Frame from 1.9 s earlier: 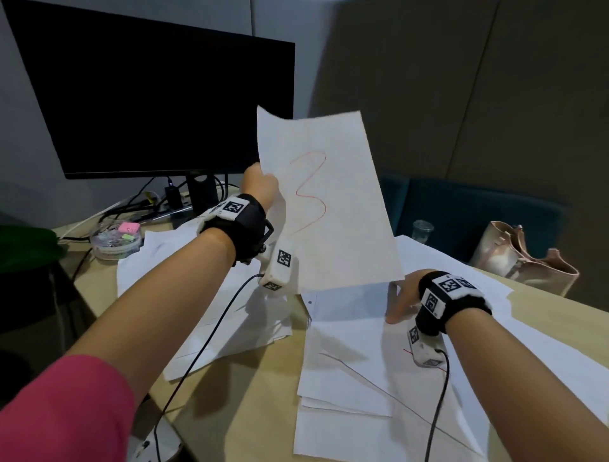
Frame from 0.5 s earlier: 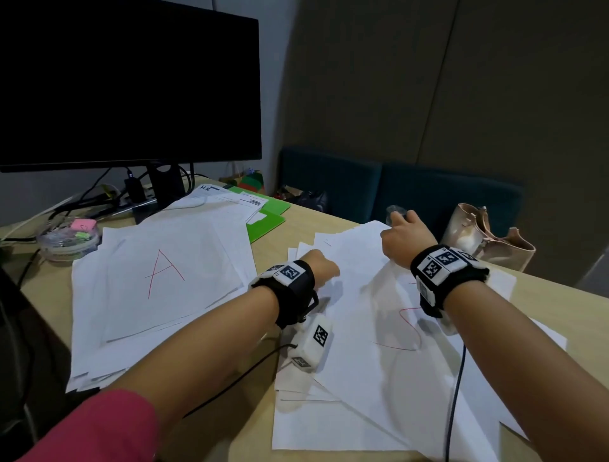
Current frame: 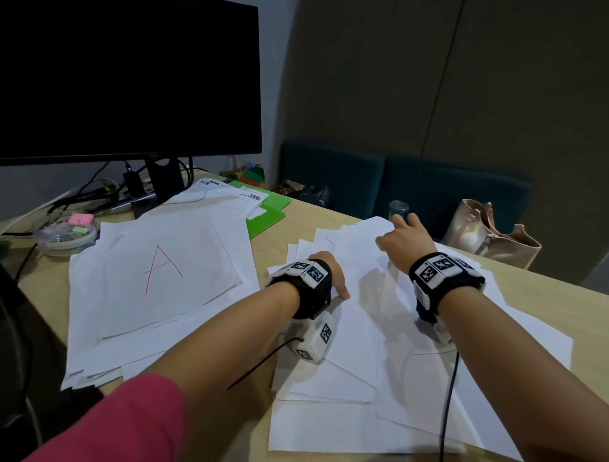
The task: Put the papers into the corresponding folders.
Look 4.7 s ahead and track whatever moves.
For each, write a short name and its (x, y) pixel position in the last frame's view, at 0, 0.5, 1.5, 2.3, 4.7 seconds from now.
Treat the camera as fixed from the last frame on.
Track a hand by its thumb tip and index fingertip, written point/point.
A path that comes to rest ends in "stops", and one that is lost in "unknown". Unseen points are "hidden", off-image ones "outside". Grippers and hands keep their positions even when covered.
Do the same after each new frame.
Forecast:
white sheet marked with red 3: (428, 329) (432, 321) (424, 313) (349, 280) (366, 257)
white sheets with red 1 on top: (347, 305) (359, 297) (367, 296) (297, 203) (302, 262)
left hand: (347, 293)/(326, 272) (298, 260)/(281, 250) (328, 289)/(316, 273) (257, 179)/(256, 163) (275, 268)/(262, 257)
right hand: (402, 244)/(394, 254) (430, 247)/(424, 253) (399, 239)/(392, 247) (352, 227)/(340, 226) (412, 247)/(414, 248)

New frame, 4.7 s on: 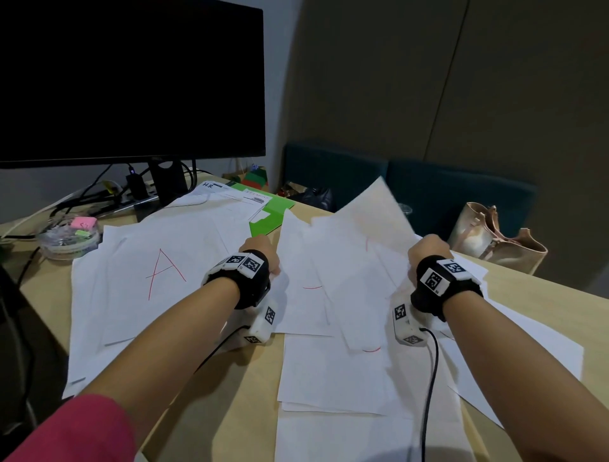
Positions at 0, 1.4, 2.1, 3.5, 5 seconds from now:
white sheets with red 1 on top: (306, 267) (343, 231) (354, 195) (581, 347) (581, 347)
white sheet marked with red 6: (357, 348) (357, 348) (357, 348) (357, 348) (363, 335)
white sheet marked with red D: hidden hidden hidden (447, 322) (442, 294)
left hand: (279, 272)/(266, 261) (284, 230)/(298, 211) (304, 228)/(296, 208) (394, 316)/(376, 295) (308, 288)/(300, 286)
right hand: (419, 252)/(420, 253) (370, 241)/(374, 241) (396, 227)/(398, 213) (453, 295)/(459, 272) (344, 325)/(361, 293)

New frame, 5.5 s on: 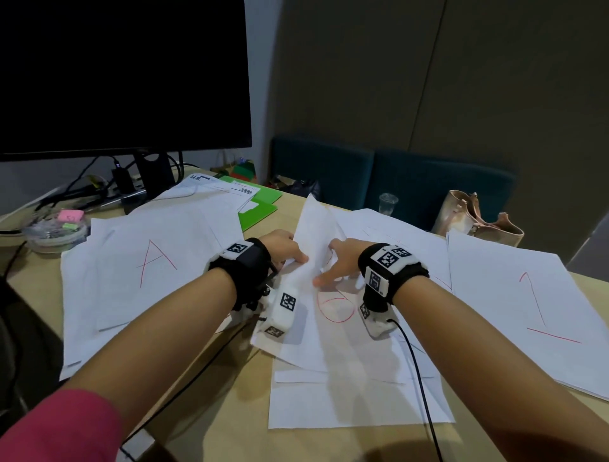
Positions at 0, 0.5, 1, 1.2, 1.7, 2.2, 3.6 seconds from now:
white sheets with red 1 on top: (528, 305) (528, 305) (528, 305) (528, 305) (528, 305) (528, 305) (531, 245)
white sheet marked with red 6: (328, 291) (277, 245) (271, 179) (276, 200) (370, 230) (357, 252) (477, 290)
left hand: (307, 260)/(303, 254) (247, 213)/(246, 202) (234, 174)/(224, 156) (235, 183)/(221, 169) (325, 230)/(319, 216) (315, 234)/(309, 230) (419, 267)/(412, 258)
right hand: (318, 286)/(333, 255) (316, 284)/(326, 257) (311, 218)/(313, 215) (331, 212)/(323, 207) (424, 246)/(432, 241) (464, 311)/(452, 304) (538, 279)/(561, 238)

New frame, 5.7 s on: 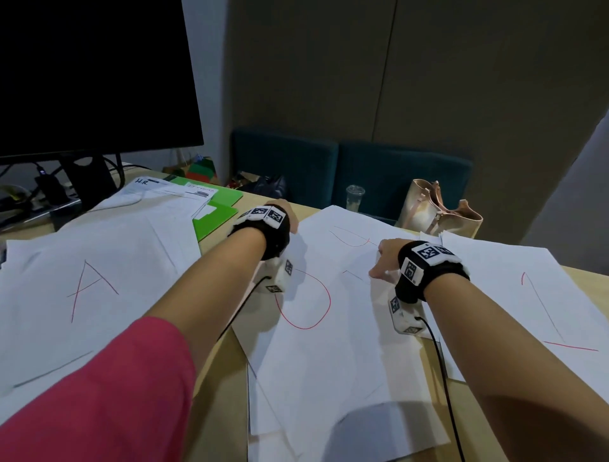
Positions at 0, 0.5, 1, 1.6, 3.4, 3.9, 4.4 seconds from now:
white sheets with red 1 on top: (533, 310) (533, 310) (533, 310) (533, 310) (517, 271) (469, 287) (485, 306)
white sheet marked with red 4: (344, 236) (344, 236) (347, 227) (373, 170) (373, 234) (374, 284) (365, 264)
left hand: (289, 232)/(287, 232) (307, 242)/(294, 237) (309, 224)/(294, 219) (321, 116)/(322, 115) (336, 227)/(321, 192) (332, 277)/(329, 229) (460, 274)/(448, 296)
right hand: (373, 277)/(384, 270) (374, 275)/(385, 261) (373, 275)/(384, 257) (411, 183)/(439, 167) (532, 295)/(529, 263) (473, 261)/(465, 244) (475, 288)/(465, 274)

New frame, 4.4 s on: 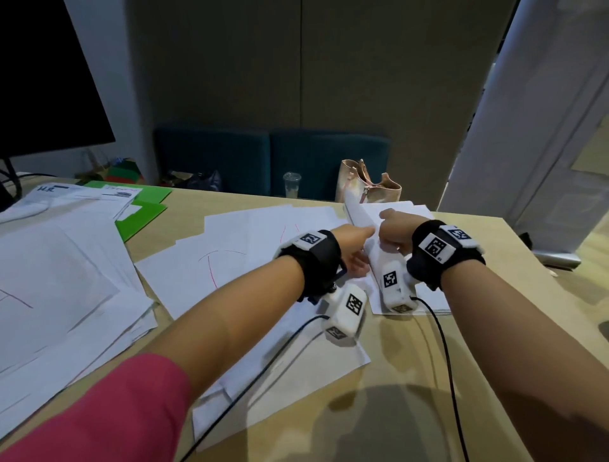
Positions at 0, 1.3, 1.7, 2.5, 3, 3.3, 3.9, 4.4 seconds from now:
white sheets with red 1 on top: (395, 252) (388, 248) (386, 250) (402, 249) (389, 246) (390, 248) (413, 243) (426, 228)
white sheet marked with red 4: (290, 233) (290, 233) (290, 233) (290, 233) (290, 233) (300, 249) (284, 231) (334, 173)
left hand: (372, 229)/(366, 250) (348, 237)/(358, 242) (353, 243)/(359, 245) (358, 236)/(359, 241) (351, 241)/(358, 245) (292, 236)/(276, 230) (250, 192)/(246, 193) (281, 160)/(279, 162)
right hand: (386, 239)/(379, 230) (346, 229)/(372, 229) (355, 236)/(368, 238) (380, 230)/(386, 231) (372, 234)/(378, 230) (380, 227)/(390, 225) (407, 202)/(409, 202) (417, 184)/(421, 190)

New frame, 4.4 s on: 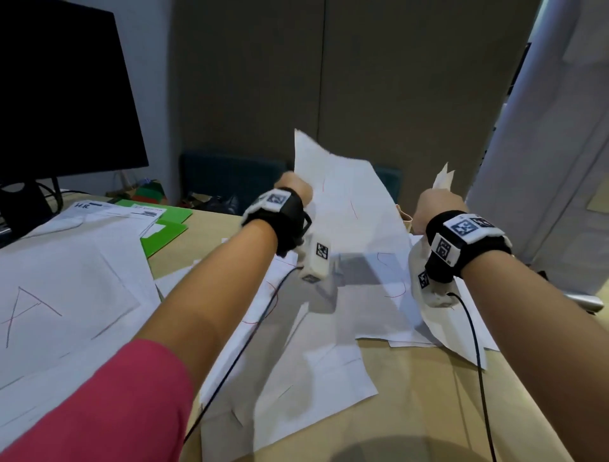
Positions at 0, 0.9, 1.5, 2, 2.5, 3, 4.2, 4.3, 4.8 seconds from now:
white sheets with red 1 on top: (433, 262) (401, 272) (396, 270) (425, 280) stops
white sheet marked with red 4: (347, 205) (364, 274) (366, 265) hidden hidden hidden hidden hidden hidden
white sheet marked with red D: (262, 305) (262, 305) (262, 305) (267, 316) (267, 304) (264, 295) (246, 272) stops
left hand: (298, 190)/(296, 192) (353, 266)/(348, 274) (363, 272)/(353, 263) (292, 256)/(286, 252) (225, 297)/(201, 286) (219, 278)/(189, 268) (98, 291)/(92, 293) (84, 291)/(84, 297) (45, 306)/(38, 311)
right hand: (425, 218)/(429, 225) (390, 249)/(392, 246) (380, 250)/(379, 238) (355, 259)/(370, 257) (291, 295)/(310, 278) (289, 265)/(292, 266) (199, 249)/(202, 245) (174, 260)/(174, 266) (131, 285)/(136, 292)

